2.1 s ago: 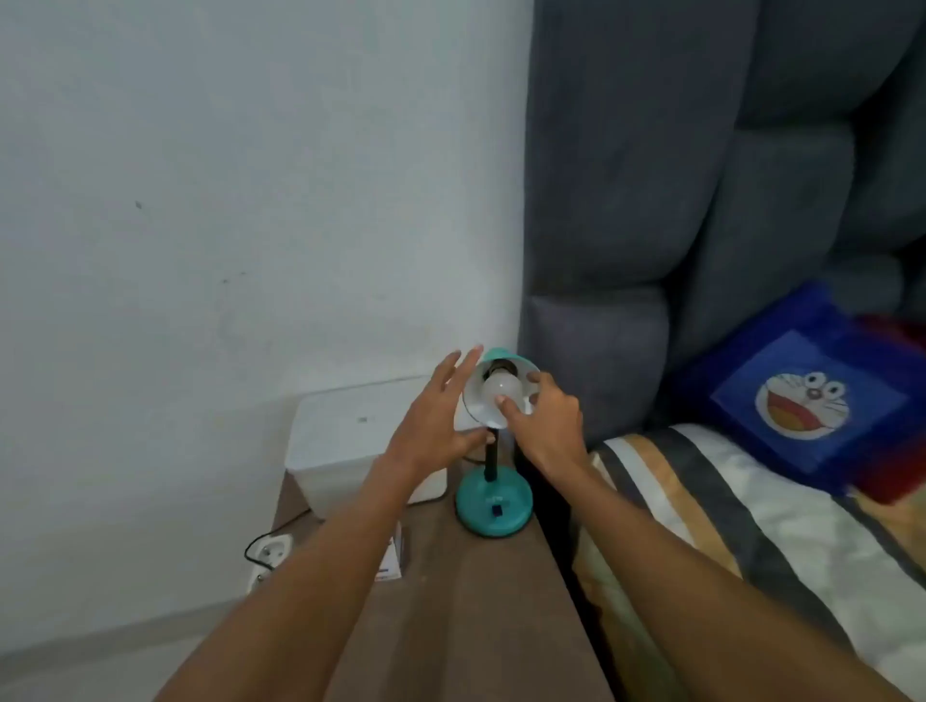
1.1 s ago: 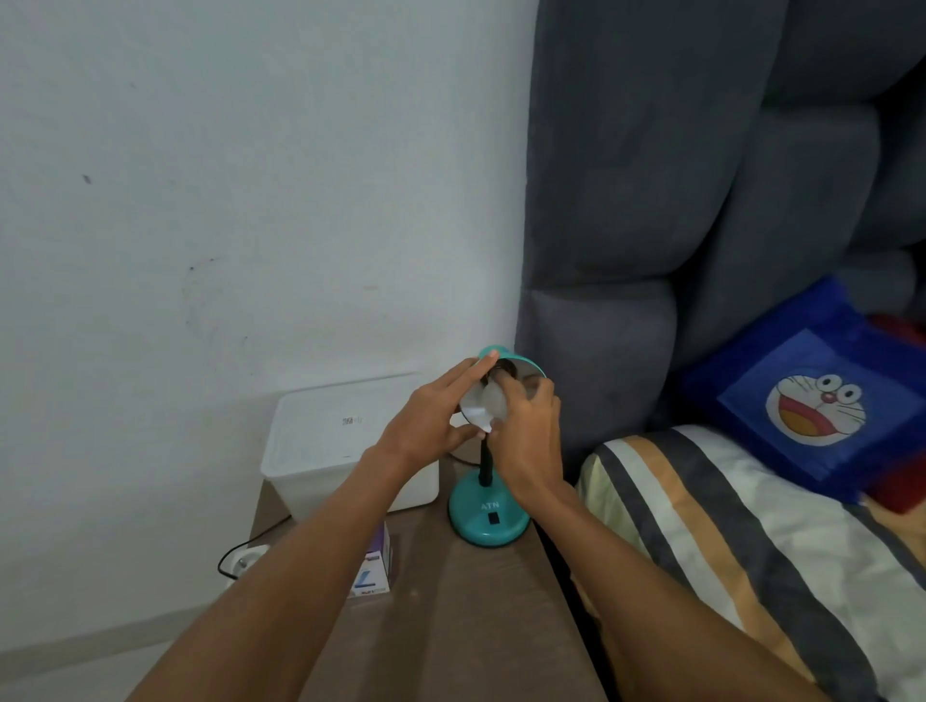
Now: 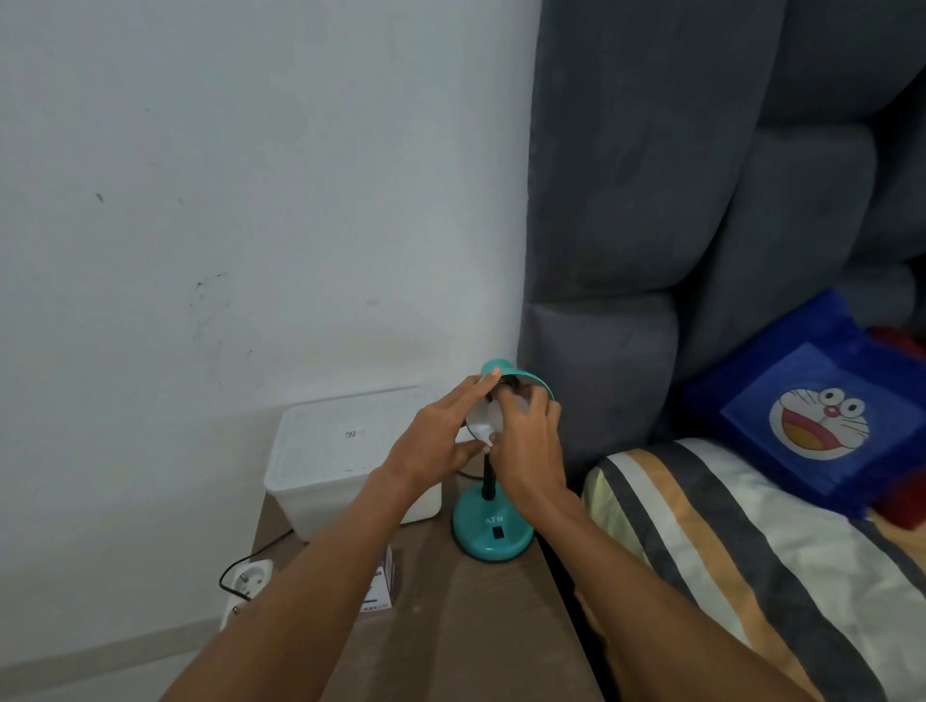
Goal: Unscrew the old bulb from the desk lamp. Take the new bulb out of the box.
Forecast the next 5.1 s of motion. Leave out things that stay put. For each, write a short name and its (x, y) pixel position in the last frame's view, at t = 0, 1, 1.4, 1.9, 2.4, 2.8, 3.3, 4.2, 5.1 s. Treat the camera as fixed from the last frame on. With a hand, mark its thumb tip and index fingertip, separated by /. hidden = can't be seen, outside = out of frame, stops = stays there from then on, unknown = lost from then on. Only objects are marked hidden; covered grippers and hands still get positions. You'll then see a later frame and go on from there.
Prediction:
white light bulb: (498, 411) (505, 410) (508, 408) (509, 408) (511, 410) (519, 427) (404, 588) (383, 588) (320, 621)
purple and white bulb box: (379, 583) (379, 583) (379, 583) (379, 583) (379, 583) (379, 583) (379, 583) (365, 567) (364, 570)
left hand: (486, 445)/(493, 371) (485, 445)/(492, 370) (491, 445)/(495, 371) (486, 446)/(493, 372) (486, 447)/(494, 372) (485, 451)/(492, 370) (394, 533)/(358, 464) (388, 588)/(349, 524) (387, 588)/(350, 519)
right hand: (494, 437)/(502, 379) (487, 415)/(518, 402) (491, 416)/(524, 393) (494, 419)/(519, 391) (506, 432)/(513, 386) (500, 445)/(518, 400) (444, 542)/(457, 488) (433, 563)/(447, 525) (368, 564)/(360, 535)

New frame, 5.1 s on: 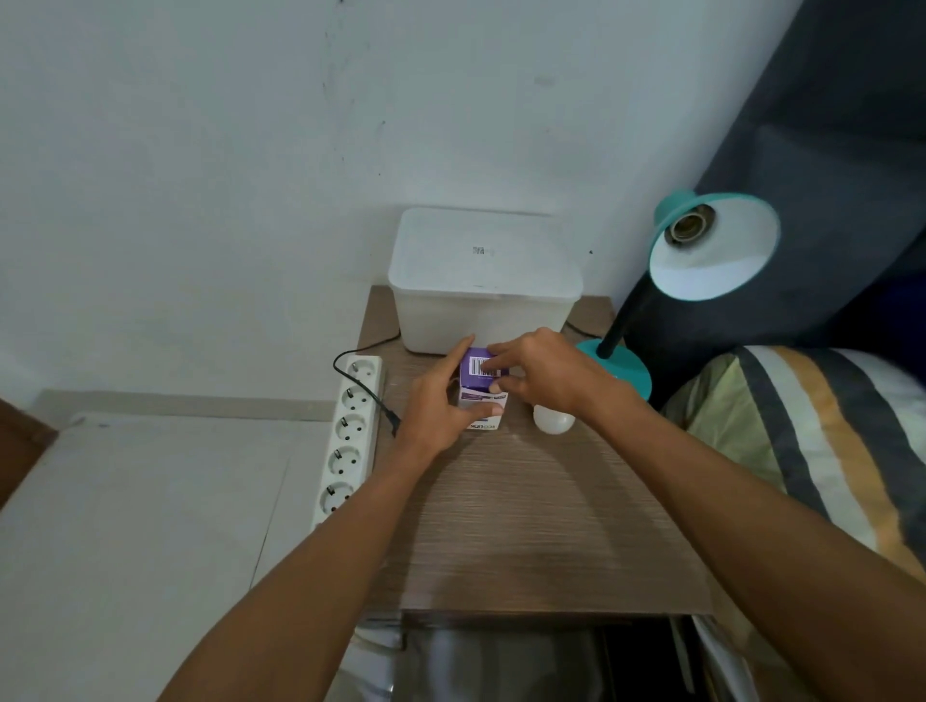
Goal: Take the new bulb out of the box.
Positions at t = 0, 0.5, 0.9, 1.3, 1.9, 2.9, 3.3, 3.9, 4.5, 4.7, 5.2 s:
larger white light bulb: hidden hidden (488, 366) (487, 361) (483, 367) (530, 378) (530, 382) (536, 382) (532, 386) (534, 384) (566, 365)
right hand: (490, 382)/(481, 354) (489, 373)/(485, 353) (508, 306)/(515, 305) (486, 359)/(490, 344) (479, 372)/(478, 352) (514, 302)/(506, 311) (522, 310)/(507, 326) (507, 375)/(506, 356) (501, 378)/(502, 364) (504, 378)/(514, 358) (553, 358)/(553, 351)

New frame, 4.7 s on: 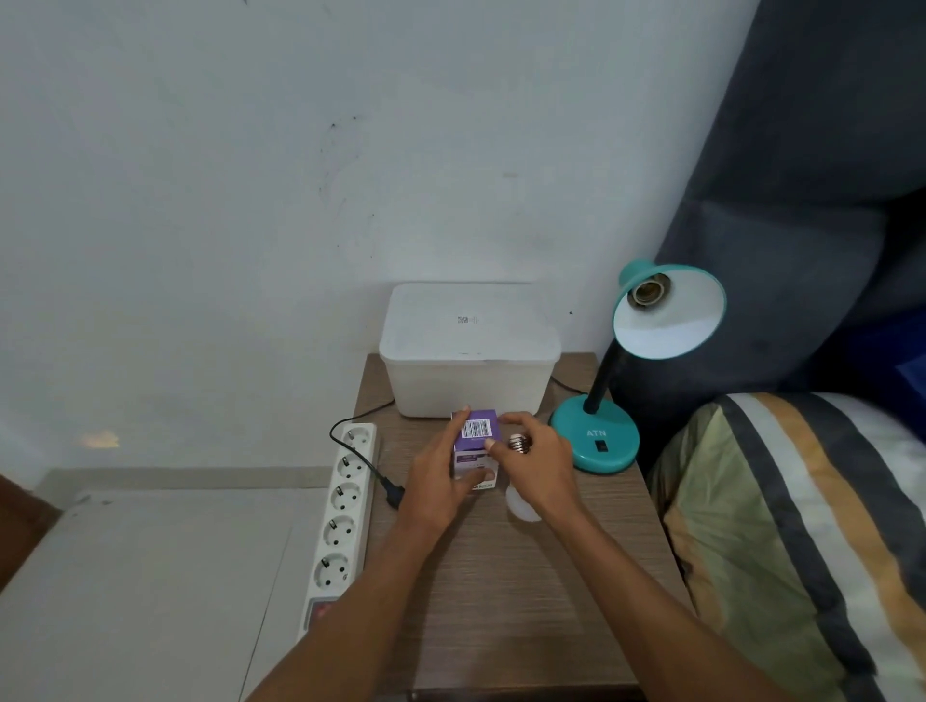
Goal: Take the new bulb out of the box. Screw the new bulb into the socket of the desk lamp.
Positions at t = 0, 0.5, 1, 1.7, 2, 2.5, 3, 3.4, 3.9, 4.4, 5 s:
larger white light bulb: (519, 444) (548, 425) (643, 403) (682, 325) (680, 322) (683, 312) (673, 315) (678, 312) (670, 316) (679, 315) (678, 313)
purple and white bulb box: (476, 447) (477, 448) (498, 477) stops
left hand: (488, 469)/(462, 409) (488, 473)/(460, 404) (593, 424)/(569, 325) (638, 356)/(659, 263) stops
right hand: (490, 440)/(500, 420) (534, 419)/(535, 412) (650, 368)/(653, 364) (661, 344)/(696, 302) (661, 333)/(688, 295) (667, 310)/(708, 290) (677, 310)/(700, 303) (666, 311)/(704, 308) (650, 326)/(688, 291) (667, 304)/(701, 293) (666, 304)/(700, 298)

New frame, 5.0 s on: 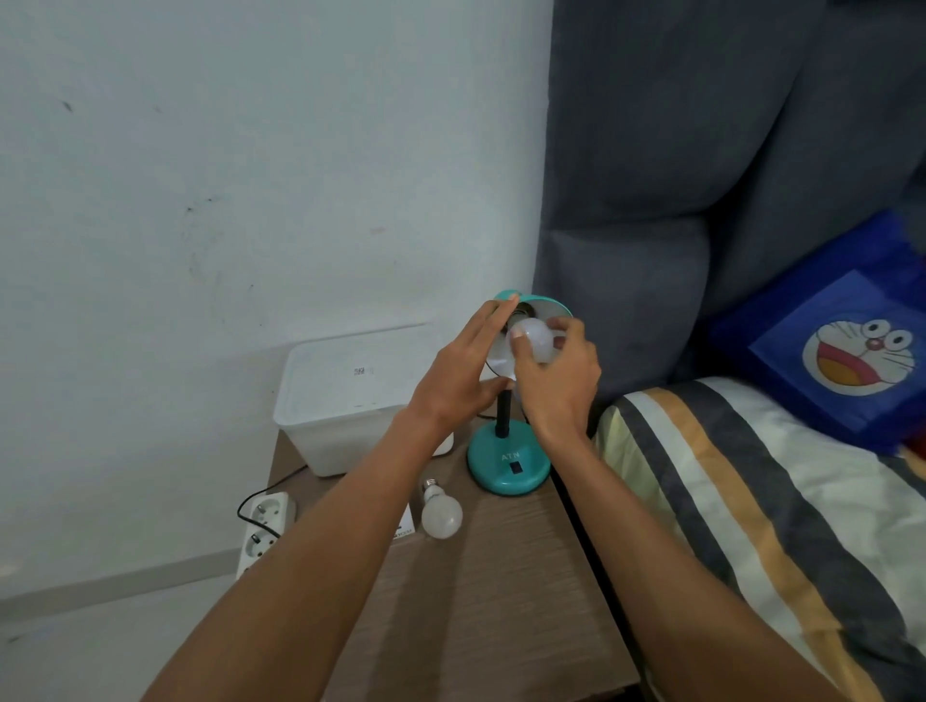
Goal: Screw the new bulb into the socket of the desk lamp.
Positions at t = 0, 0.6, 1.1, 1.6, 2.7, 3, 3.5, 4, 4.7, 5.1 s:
left hand: (513, 379)/(511, 299) (512, 378)/(511, 300) (510, 376)/(511, 299) (511, 375)/(509, 299) (509, 377)/(505, 301) (510, 377)/(504, 299) (511, 376)/(505, 300) (508, 379)/(506, 302) (498, 375)/(466, 291) (354, 396)/(311, 359)
right hand: (518, 332)/(549, 321) (504, 343)/(542, 321) (507, 346)/(535, 314) (500, 350)/(537, 316) (501, 353)/(536, 323) (518, 326)/(557, 325) (500, 344)/(550, 313) (502, 351)/(535, 312) (485, 311)/(515, 280) (360, 387)/(409, 333)

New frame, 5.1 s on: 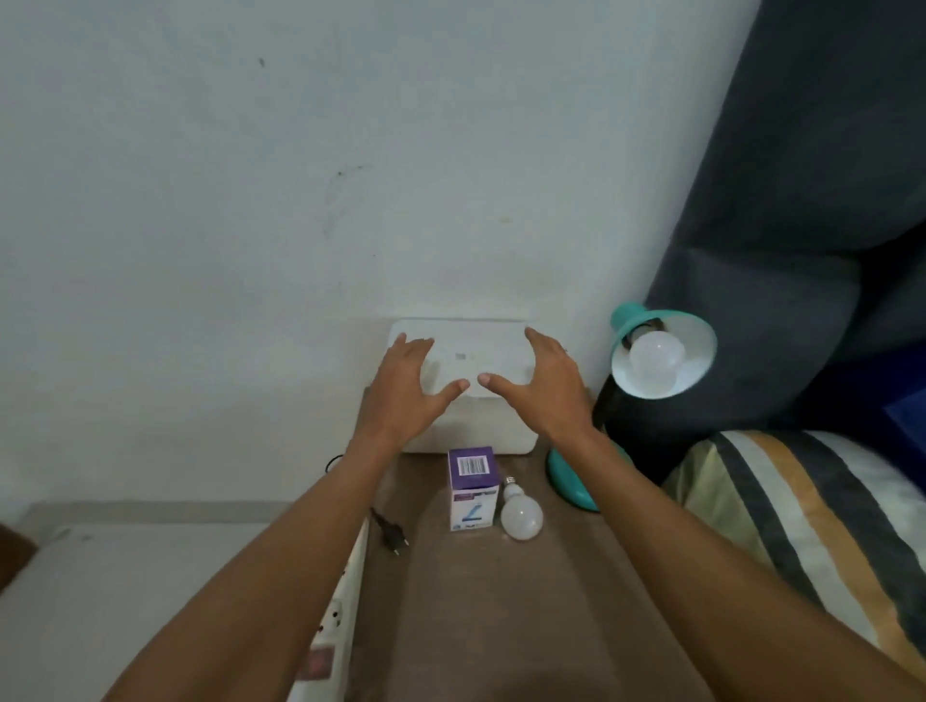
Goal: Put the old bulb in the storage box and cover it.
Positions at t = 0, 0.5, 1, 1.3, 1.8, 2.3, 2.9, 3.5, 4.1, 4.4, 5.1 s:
white light bulb: (519, 512) (519, 512) (519, 512) (519, 512) (519, 512) (519, 512) (522, 512) (524, 487) (474, 362) (459, 382) (466, 388)
white storage box lid: (464, 356) (465, 355) (465, 338) (462, 399) (488, 625) (489, 656) stops
left hand: (467, 380)/(426, 335) (452, 397)/(407, 357) (450, 387)/(402, 336) (448, 472)/(377, 393) outside/(370, 609) outside/(383, 632) (430, 442)/(365, 406) (444, 385)/(386, 357) (443, 384)/(384, 357) (443, 384)/(385, 358) (436, 477)/(379, 443)
right hand: (481, 372)/(532, 327) (480, 400)/(528, 359) (478, 388)/(533, 341) (481, 473)/(552, 395) outside/(606, 611) outside/(604, 637) (517, 527)/(536, 487) (510, 498)/(526, 466) (471, 377)/(478, 348) (470, 381)/(468, 369) (540, 459)/(545, 434)

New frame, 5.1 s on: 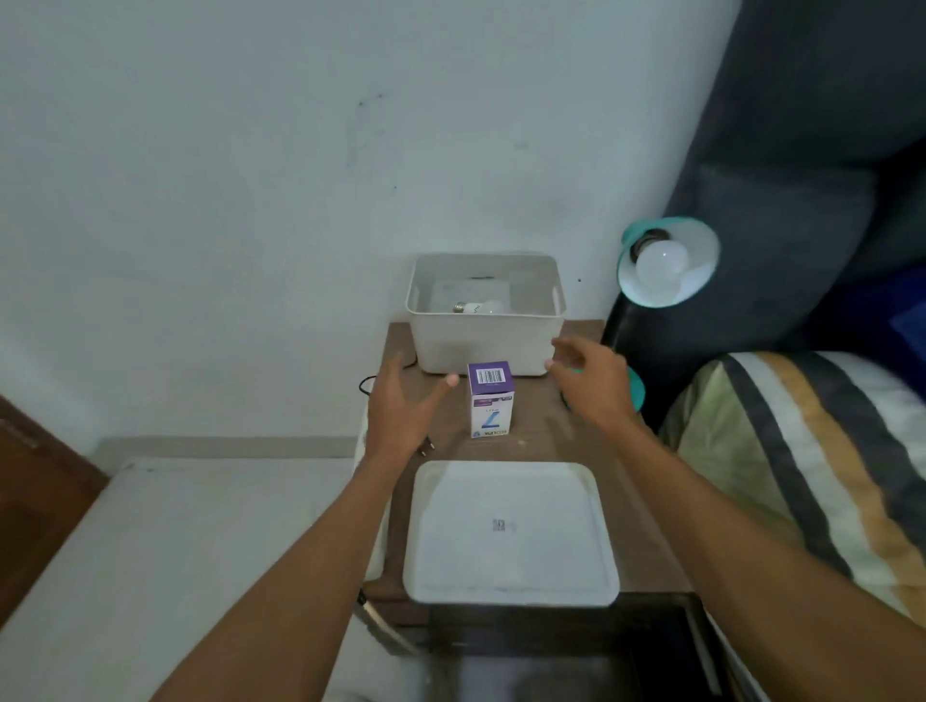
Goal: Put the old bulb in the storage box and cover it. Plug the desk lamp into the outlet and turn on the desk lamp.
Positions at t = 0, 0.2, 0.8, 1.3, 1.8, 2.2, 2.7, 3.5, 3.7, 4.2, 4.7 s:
white storage box lid: (508, 530) (508, 530) (513, 536) (500, 403) (486, 277) (485, 279) (485, 282) stops
black lamp plug: (425, 446) (425, 446) (425, 446) (425, 446) (425, 446) (425, 446) (425, 446) (425, 446) (417, 438) (424, 408) (380, 409)
left hand: (457, 377)/(405, 355) (480, 469)/(441, 456) (491, 560)/(434, 491) (481, 436)/(415, 371) (467, 292)/(416, 255) (468, 289)/(422, 263) (466, 291)/(427, 270) (411, 456)/(371, 417) (410, 467)/(361, 414) (408, 464)/(358, 410) (405, 471)/(356, 408)
right hand: (549, 363)/(554, 343) (573, 457)/(581, 433) (576, 553)/(602, 500) (567, 417)/(596, 373) (540, 281)/(563, 255) (539, 283)/(552, 280) (534, 283)/(553, 268) (417, 390)/(414, 379) (413, 434)/(414, 418) (408, 413)/(402, 412) (376, 405)/(379, 398)

